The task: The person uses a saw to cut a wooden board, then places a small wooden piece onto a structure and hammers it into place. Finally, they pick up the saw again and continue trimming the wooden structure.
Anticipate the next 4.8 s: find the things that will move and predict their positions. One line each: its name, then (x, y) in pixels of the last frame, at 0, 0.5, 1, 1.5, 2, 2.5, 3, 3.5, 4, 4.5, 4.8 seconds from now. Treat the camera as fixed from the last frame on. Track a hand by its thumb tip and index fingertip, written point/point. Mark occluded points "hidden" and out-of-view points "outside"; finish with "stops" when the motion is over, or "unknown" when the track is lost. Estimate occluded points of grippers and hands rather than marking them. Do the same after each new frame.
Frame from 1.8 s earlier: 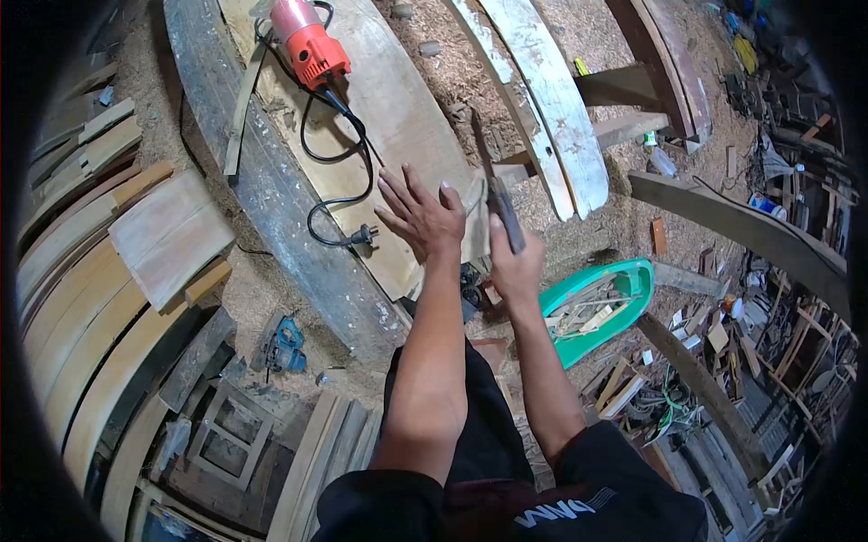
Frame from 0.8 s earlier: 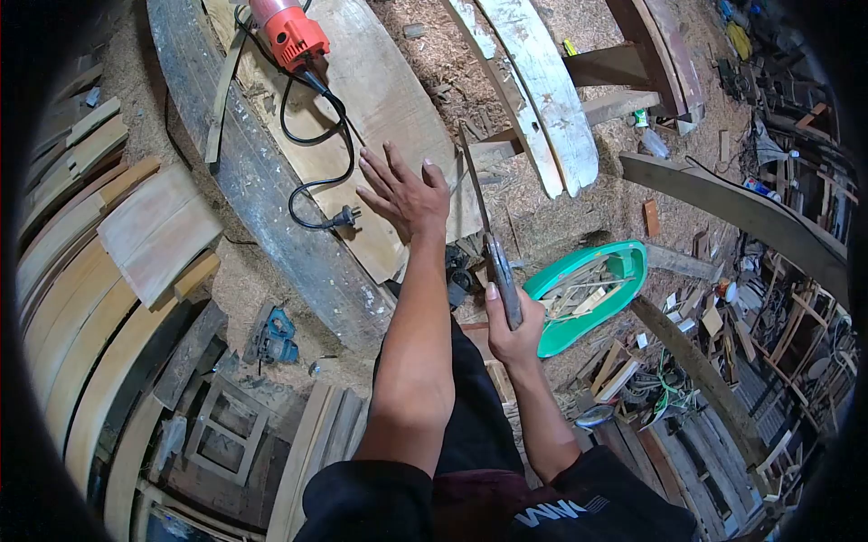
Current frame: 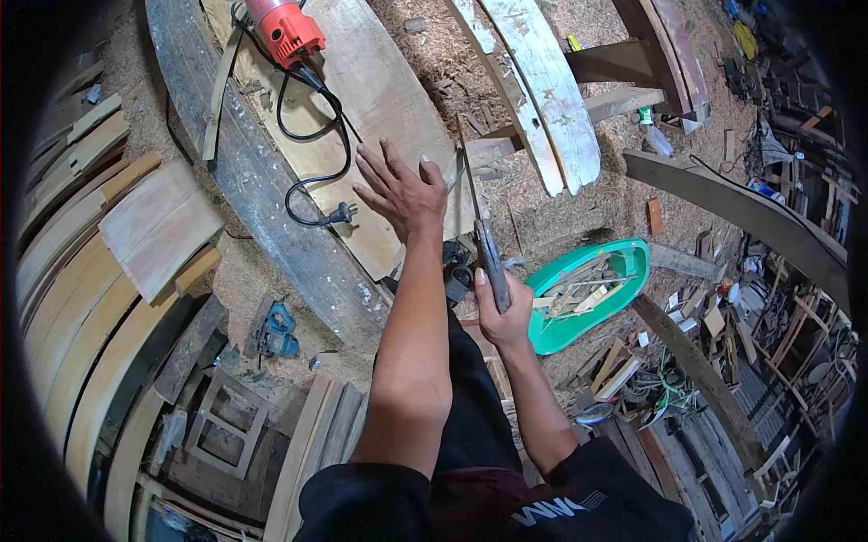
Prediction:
hand saw with dark wooden handle: (479, 218) (471, 189) (477, 226) (479, 236) (472, 186) (476, 189) (487, 196) (476, 218) (473, 193) (479, 233) (477, 197)
right hand: (479, 273)/(485, 291) (470, 243)/(475, 261) (477, 288)/(479, 298) (478, 289)/(479, 300) (476, 248)/(477, 258) (475, 245)/(479, 262) (490, 254)/(492, 272) (474, 275)/(477, 286) (473, 253)/(472, 259) (478, 286)/(478, 290) (475, 250)/(474, 257)

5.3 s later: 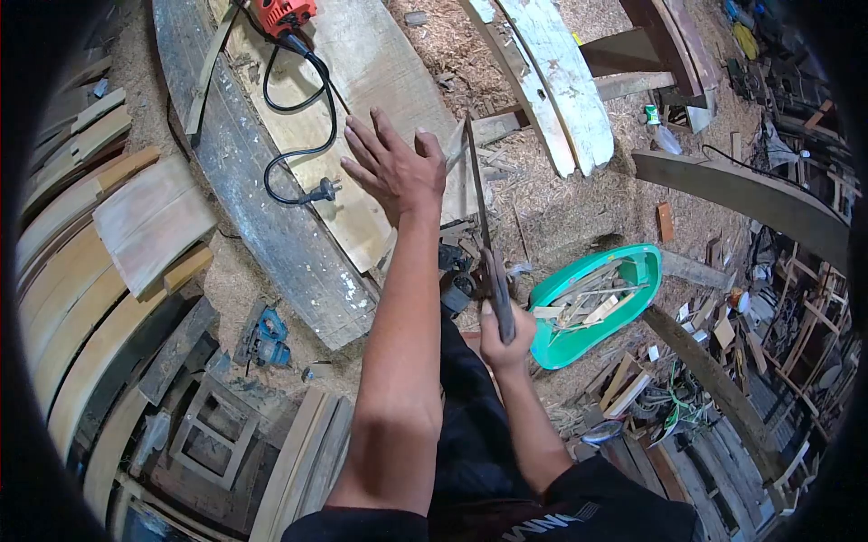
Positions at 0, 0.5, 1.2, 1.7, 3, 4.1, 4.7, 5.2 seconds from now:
hand saw with dark wooden handle: (486, 236) (480, 161) (478, 229) (484, 200) (486, 209) (484, 180) (482, 149) (480, 201)
right hand: (484, 302)/(486, 311) (477, 221)/(479, 243) (471, 295)/(468, 301) (479, 267)/(478, 274) (483, 275)/(482, 290) (479, 245)/(481, 264) (482, 211)/(480, 229) (476, 273)/(477, 279)

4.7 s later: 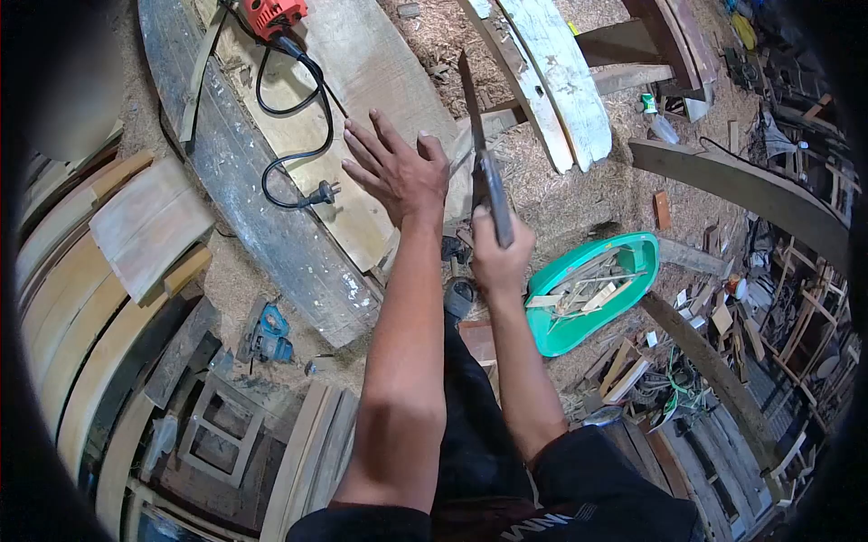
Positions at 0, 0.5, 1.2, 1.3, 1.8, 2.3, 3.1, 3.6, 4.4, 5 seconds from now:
hand saw with dark wooden handle: (481, 150) (480, 201) (497, 235) (495, 225) (482, 196) (481, 194) (480, 218) (479, 219) (483, 189) (484, 238)
right hand: (482, 212)/(480, 230) (477, 272)/(478, 278) (485, 297)/(486, 303) (487, 288)/(488, 294) (476, 262)/(476, 270) (475, 260)/(474, 267) (472, 280)/(474, 289) (473, 280)/(477, 292) (479, 250)/(481, 260) (481, 291)/(480, 297)

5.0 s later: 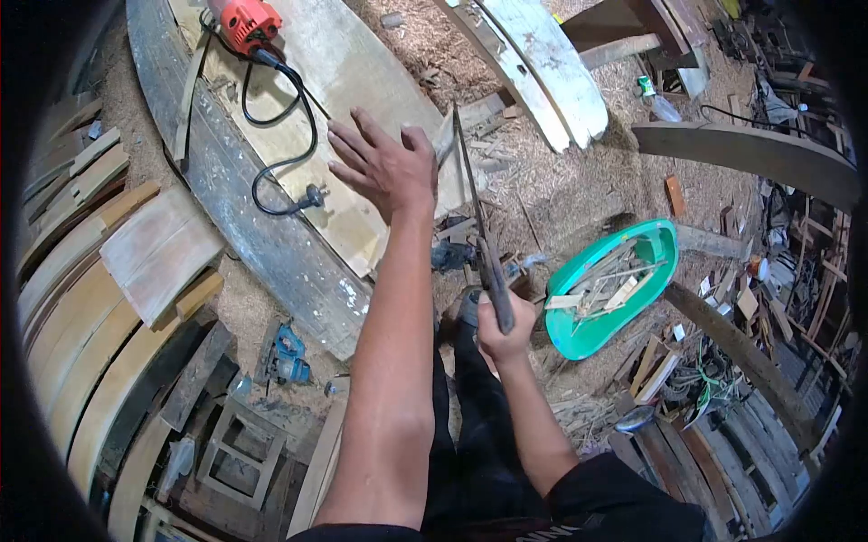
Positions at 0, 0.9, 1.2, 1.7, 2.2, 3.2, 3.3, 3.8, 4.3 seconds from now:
hand saw with dark wooden handle: (480, 226) (473, 175) (482, 217) (471, 159) (475, 182) (475, 175) (475, 161) (472, 152) (495, 163)
right hand: (482, 284)/(483, 292) (476, 246)/(477, 256) (485, 289)/(485, 298) (475, 230)/(479, 242) (471, 259)/(474, 270) (478, 246)/(477, 255) (478, 243)/(479, 251) (472, 221)/(478, 240) (495, 248)/(502, 265)

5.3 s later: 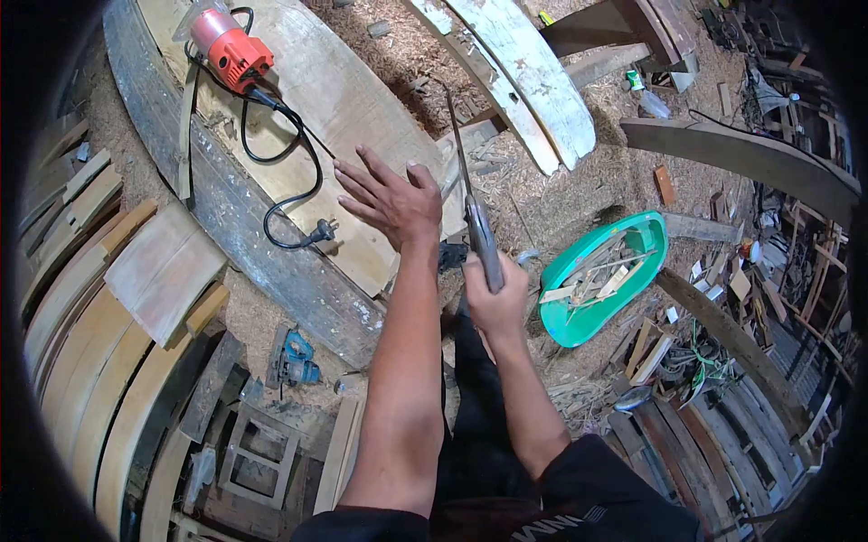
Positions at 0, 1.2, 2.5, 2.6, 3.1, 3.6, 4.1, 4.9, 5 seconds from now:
hand saw with dark wooden handle: (469, 192) (471, 205) (472, 190) (468, 191) (470, 193) (471, 208) (445, 240) (464, 268) (460, 268)
right hand: (472, 260)/(476, 275) (472, 274)/(479, 289) (472, 257)/(477, 269) (468, 254)/(472, 267) (473, 258)/(475, 266) (481, 258)/(485, 271) (452, 291)/(459, 299) (464, 320)/(465, 321) (462, 321)/(463, 325)

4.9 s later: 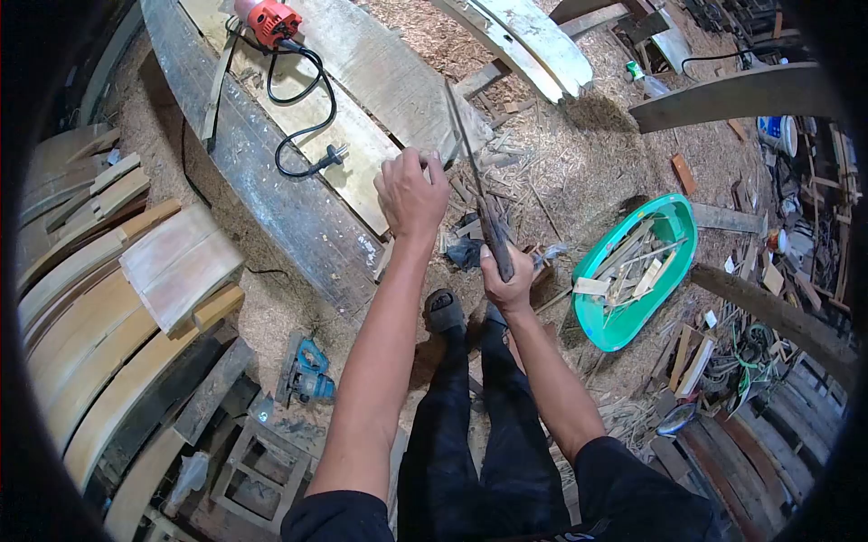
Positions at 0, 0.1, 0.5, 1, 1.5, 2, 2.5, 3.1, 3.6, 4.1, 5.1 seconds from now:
hand saw with dark wooden handle: (479, 188) (475, 193) (468, 191) (477, 210) (491, 169) (489, 141) (468, 109) (469, 79) (473, 85) (461, 71) (488, 22)
left hand: (432, 157)/(422, 165) (435, 155)/(423, 164) (432, 154)/(421, 167) (427, 149)/(416, 165) (436, 104)/(394, 93) unknown
right hand: (483, 252)/(486, 256) (482, 257)/(484, 264) (474, 257)/(479, 267) (487, 273)/(493, 284) (501, 229)/(508, 244) (498, 193)/(506, 209) (479, 160)/(489, 176) (483, 128)/(491, 140) (490, 135)/(499, 150) (479, 118)/(488, 134) (504, 66)/(514, 89)

